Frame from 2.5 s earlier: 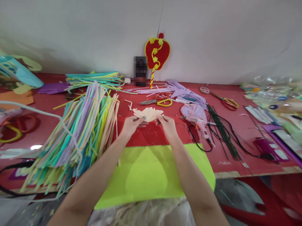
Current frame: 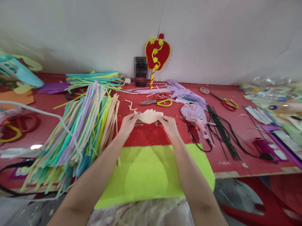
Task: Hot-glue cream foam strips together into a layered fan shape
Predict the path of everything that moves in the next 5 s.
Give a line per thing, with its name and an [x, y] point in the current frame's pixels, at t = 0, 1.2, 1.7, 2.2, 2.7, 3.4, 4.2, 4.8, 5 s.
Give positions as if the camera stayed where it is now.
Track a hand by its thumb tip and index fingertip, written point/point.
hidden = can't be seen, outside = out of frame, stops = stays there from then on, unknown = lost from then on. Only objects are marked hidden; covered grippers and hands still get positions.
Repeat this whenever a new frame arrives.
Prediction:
cream fan-shaped piece: [150, 116] [146, 123] [150, 122] stops
long cream strip: hidden hidden [117, 122] [119, 109] [156, 115] [166, 127] [158, 131] stops
left hand: [141, 113]/[141, 117] [141, 120]/[140, 123] [142, 121]/[140, 118] unknown
right hand: [157, 116]/[156, 120] [143, 100]/[143, 99] [115, 113]/[119, 117] [125, 100]/[126, 101] [179, 112]/[181, 114] [175, 122]/[177, 124] [159, 132]/[156, 132] stops

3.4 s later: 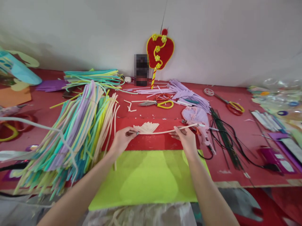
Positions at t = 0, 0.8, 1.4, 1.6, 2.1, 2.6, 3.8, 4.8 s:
long cream strip: [165, 132] [156, 135] [157, 136] [158, 136] [157, 137] [157, 136] [157, 134] [156, 132]
left hand: [138, 133]/[136, 132] [136, 133]/[136, 133] [139, 137]/[147, 135] [142, 136]/[146, 134] [148, 133]/[147, 124] [147, 137]/[148, 134] [144, 136]/[146, 134] [141, 134]/[142, 127]
right hand: [174, 127]/[176, 128] [157, 136]/[155, 136] [157, 137]/[155, 137] [156, 137]/[154, 136] [159, 138]/[157, 138] [157, 136]/[154, 137] [154, 136]/[152, 136] [155, 133]/[153, 130]

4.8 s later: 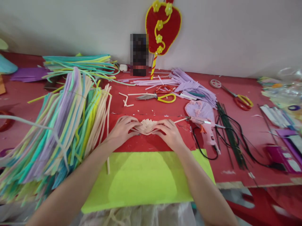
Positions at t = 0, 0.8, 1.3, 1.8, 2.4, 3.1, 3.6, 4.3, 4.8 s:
right hand: [155, 132]/[153, 129] [159, 129]/[156, 123] [159, 129]/[156, 126] [158, 129]/[158, 121] [158, 129]/[158, 122] [158, 130]/[158, 122] [159, 129]/[158, 121] [158, 128]/[158, 121] [206, 130]/[212, 131]

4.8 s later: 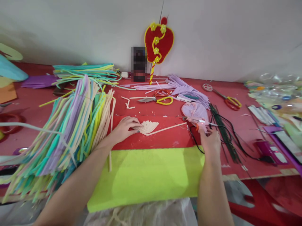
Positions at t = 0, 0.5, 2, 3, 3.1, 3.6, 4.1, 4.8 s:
pink hot glue gun: [203, 127] [205, 125] [170, 129] [174, 131] stops
left hand: [139, 130]/[143, 126] [138, 130]/[143, 126] [139, 130]/[142, 125] [144, 134]/[147, 130] stops
right hand: [201, 127]/[207, 129] [204, 126]/[207, 127] [165, 137]/[176, 133] [172, 140]/[180, 134] stops

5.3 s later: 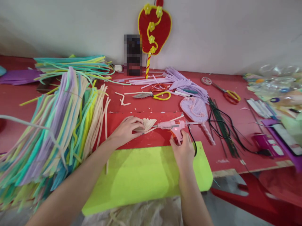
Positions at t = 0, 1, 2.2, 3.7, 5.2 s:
long cream strip: [156, 128] [157, 127] [161, 125] [159, 121] [157, 120]
pink hot glue gun: [174, 127] [176, 125] [203, 124] stops
right hand: [173, 137]/[179, 130] [174, 135]/[181, 129] [197, 127]/[207, 126] [162, 122]/[158, 123] [159, 121]/[156, 120]

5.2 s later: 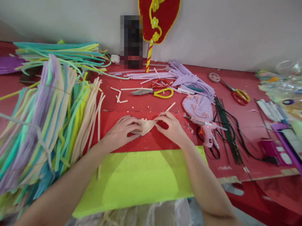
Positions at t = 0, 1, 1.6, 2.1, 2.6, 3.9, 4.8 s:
right hand: [158, 123]/[154, 121] [154, 128]/[153, 122] [159, 131]/[155, 124] [154, 144]/[152, 130] [154, 142]/[154, 128] [152, 137]/[153, 124] [152, 132]/[155, 124]

